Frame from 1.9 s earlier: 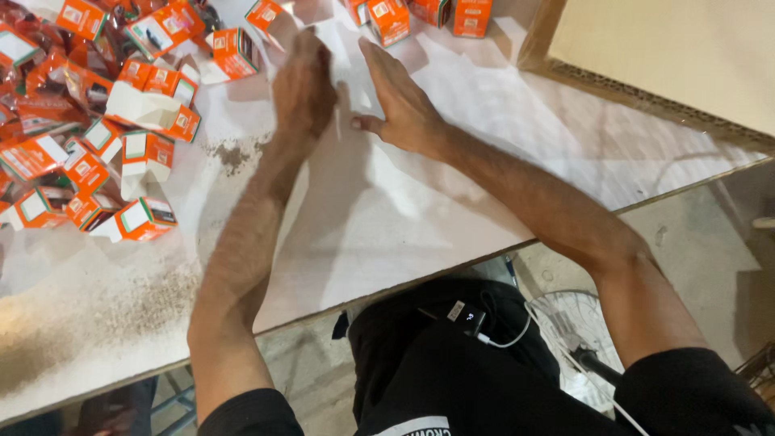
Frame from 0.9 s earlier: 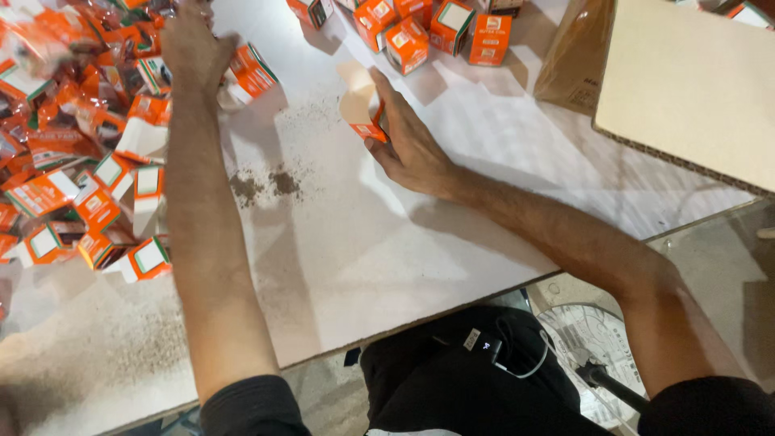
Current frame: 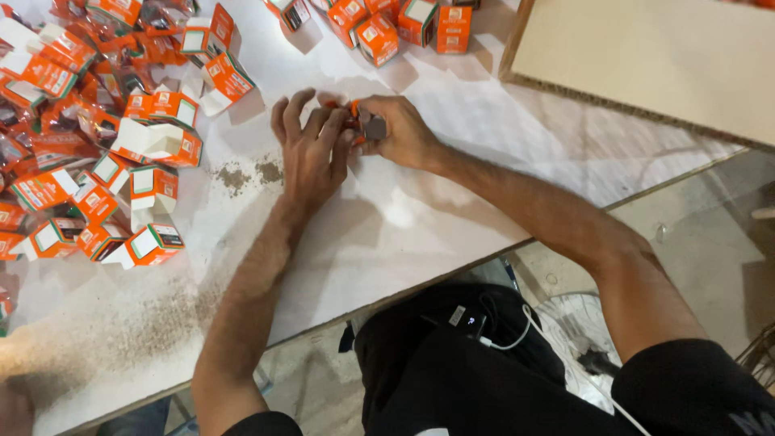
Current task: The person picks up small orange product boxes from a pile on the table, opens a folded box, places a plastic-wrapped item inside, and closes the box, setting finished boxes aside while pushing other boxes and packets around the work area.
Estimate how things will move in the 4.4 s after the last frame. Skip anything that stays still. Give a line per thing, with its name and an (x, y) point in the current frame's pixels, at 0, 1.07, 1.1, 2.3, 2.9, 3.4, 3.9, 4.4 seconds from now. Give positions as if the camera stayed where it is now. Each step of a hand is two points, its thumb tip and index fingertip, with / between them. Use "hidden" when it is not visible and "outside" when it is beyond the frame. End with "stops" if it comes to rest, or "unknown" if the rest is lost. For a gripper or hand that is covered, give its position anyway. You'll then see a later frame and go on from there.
small orange product box: (367, 126) (348, 132) (347, 132) (372, 36) hidden hidden hidden hidden
small orange product box: (226, 80) (226, 80) (226, 80) (226, 80) (334, 105) (344, 121) (354, 130) (352, 129)
orange plastic-wrapped part: hidden hidden hidden hidden hidden (168, 25) (331, 120) (341, 124)
left hand: (351, 133)/(347, 112) (343, 117)/(340, 112) (342, 118)/(340, 110) (267, 87)/(230, 50) (186, 51)/(152, 5) (184, 30)/(166, 0) (337, 138)/(331, 119) (343, 125)/(337, 119)
right hand: (359, 156)/(353, 116) (357, 152)/(354, 121) (356, 151)/(357, 118) (355, 87)/(358, 41) (346, 133)/(341, 75) (340, 149)/(339, 108) (345, 156)/(339, 114) (343, 155)/(344, 113)

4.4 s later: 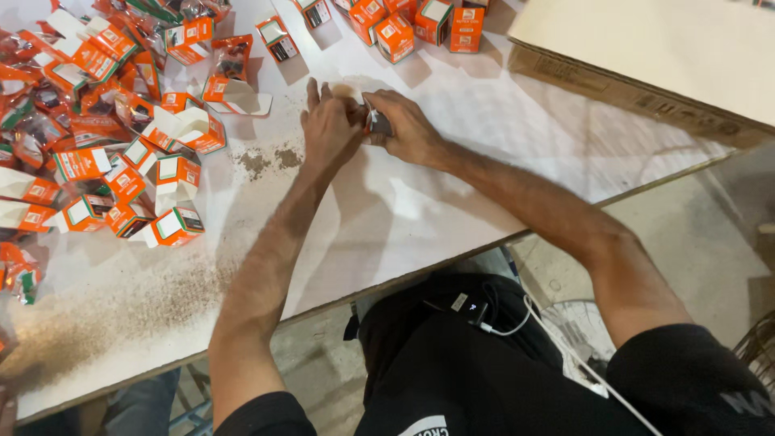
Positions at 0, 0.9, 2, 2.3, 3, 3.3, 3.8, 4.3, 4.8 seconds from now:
small orange product box: (369, 120) (347, 124) (373, 123) (360, 125) hidden hidden hidden hidden hidden
small orange product box: hidden hidden hidden hidden (362, 113) (368, 119) (378, 125) (377, 119) (360, 130)
orange plastic-wrapped part: hidden hidden hidden hidden hidden (233, 29) (359, 114) (363, 119) (357, 126)
left hand: (361, 117)/(355, 112) (348, 123)/(341, 126) (362, 140)/(359, 129) (350, 149)/(349, 128) unknown

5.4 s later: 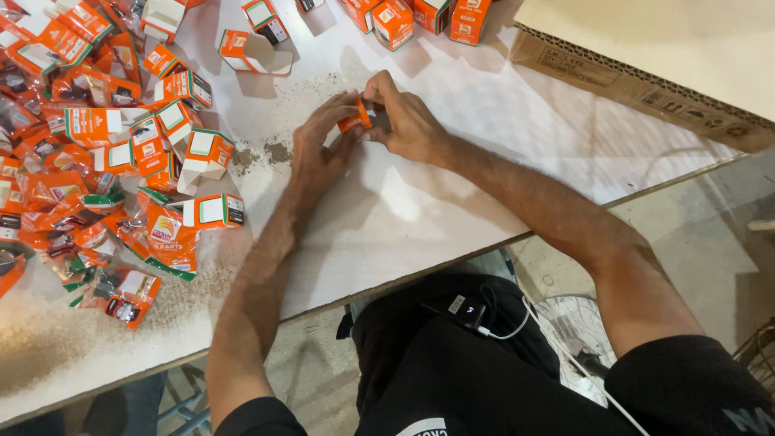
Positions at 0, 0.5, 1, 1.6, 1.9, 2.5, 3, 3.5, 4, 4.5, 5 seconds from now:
small orange product box: (213, 212) (213, 212) (213, 212) (380, 84) (399, 73) (391, 79) (382, 75) (378, 152) (361, 148) (365, 151) (352, 153)
small orange product box: hidden hidden hidden (354, 39) (377, 40) stops
small orange product box: hidden hidden hidden (333, 83) (352, 69) stops
orange plastic-wrapped part: hidden hidden hidden (272, 154) (275, 157) (275, 157) (255, 157) (350, 140) (342, 145) (348, 155) (350, 151)
left hand: (356, 132)/(353, 111) (349, 158)/(352, 126) (19, 201)/outside (226, 13)/outside (247, 165)/(212, 129) (230, 140)/(209, 100) (268, 150)/(252, 139) (355, 163)/(346, 133) (352, 142)/(339, 120) (355, 172)/(340, 132) (345, 142)/(336, 131)
right hand: (358, 137)/(371, 94) (372, 130)/(359, 104) (337, 158)/(323, 102) (333, 190)/(301, 135) (343, 158)/(313, 115) (397, 122)/(364, 81) (392, 116)/(387, 68) (363, 175)/(359, 132) (362, 175)/(359, 128) (366, 174)/(356, 130) (364, 176)/(352, 126)

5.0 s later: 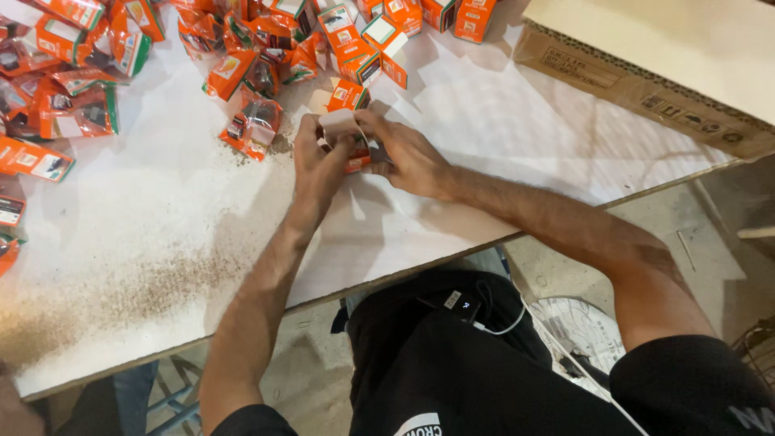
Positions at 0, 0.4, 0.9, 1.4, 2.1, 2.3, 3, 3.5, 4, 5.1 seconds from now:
small orange product box: (354, 148) (349, 152) (362, 152) (369, 153) (498, 27) stops
small orange product box: (346, 96) (346, 96) (346, 96) (346, 96) (382, 136) (379, 141) (388, 144) (379, 138) (368, 141) (385, 147)
orange plastic-wrapped part: (251, 125) (251, 125) (251, 125) (251, 125) (251, 125) (262, 108) (373, 135) (365, 132) (362, 136) hidden
left hand: (347, 136)/(338, 125) (331, 148)/(344, 133) (356, 160)/(355, 135) (357, 173)/(359, 153) (341, 151)/(345, 108) (277, 122)/(255, 92) (373, 153)/(374, 135) (364, 137)/(343, 113) (359, 143)/(368, 126) (374, 163)/(374, 153)
right hand: (364, 172)/(354, 121) (369, 171)/(355, 144) (365, 168)/(365, 116) (367, 173)/(357, 136) (383, 162)/(383, 108) (381, 163)/(383, 113) (376, 174)/(381, 125) (377, 170)/(375, 122) (381, 171)/(369, 122) (380, 165)/(380, 133)

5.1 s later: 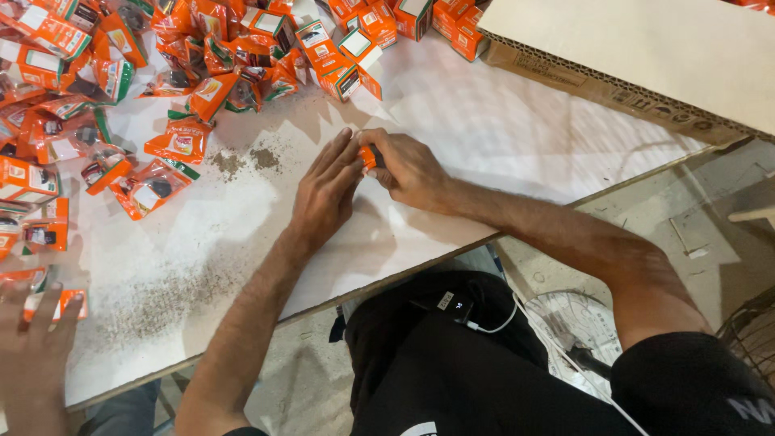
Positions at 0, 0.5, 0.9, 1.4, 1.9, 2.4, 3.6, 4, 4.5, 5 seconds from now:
small orange product box: (369, 156) (445, 26) (450, 38) stops
small orange product box: (360, 51) (352, 38) (374, 115) (365, 143) (378, 151) (371, 147) (359, 146) (366, 146) (362, 146) (405, 14)
small orange product box: hidden hidden hidden hidden hidden hidden (342, 81) (342, 81) (342, 81) (365, 81)
orange plastic-wrapped part: (285, 76) (285, 76) (291, 70) (301, 126) (351, 124) (359, 143) hidden hidden hidden hidden
left hand: (361, 172)/(359, 163) (374, 81)/(366, 64) (299, 93)/(300, 52) (306, 144)/(303, 118) (357, 166)/(354, 140) (362, 157)/(359, 140) (354, 135)/(350, 132) (364, 164)/(359, 142) (357, 172)/(361, 158) (365, 118)/(359, 107)
right hand: (367, 174)/(364, 143) (416, 100)/(427, 29) (383, 145)/(376, 90) (373, 172)/(365, 122) (363, 174)/(362, 128) (362, 176)/(365, 130) (375, 170)/(361, 136) (373, 166)/(379, 135) (375, 167)/(367, 149) (383, 123)/(402, 54)

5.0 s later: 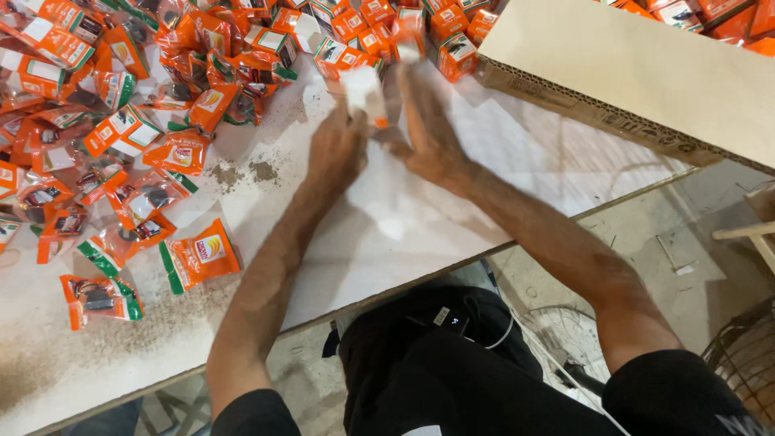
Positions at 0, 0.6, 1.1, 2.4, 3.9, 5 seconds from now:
small orange product box: (409, 36) (413, 59) stops
small orange product box: (366, 97) (368, 144) (381, 153) (355, 150) (373, 155) (369, 55)
small orange product box: (355, 64) (355, 64) (355, 64) (355, 64) (355, 64) (351, 109)
orange plastic-wrapped part: (245, 108) (290, 133) (363, 143) (352, 145) hidden hidden
left hand: (365, 132)/(359, 121) (298, 144)/(291, 125) (364, 164)/(365, 143) (340, 141)/(354, 139) (365, 161)/(363, 157) (325, 139)/(327, 99)
right hand: (384, 138)/(404, 73) (371, 169)/(373, 132) (366, 178)/(367, 142) (375, 172)/(356, 132) (374, 173)/(374, 143) (372, 125)/(364, 88)

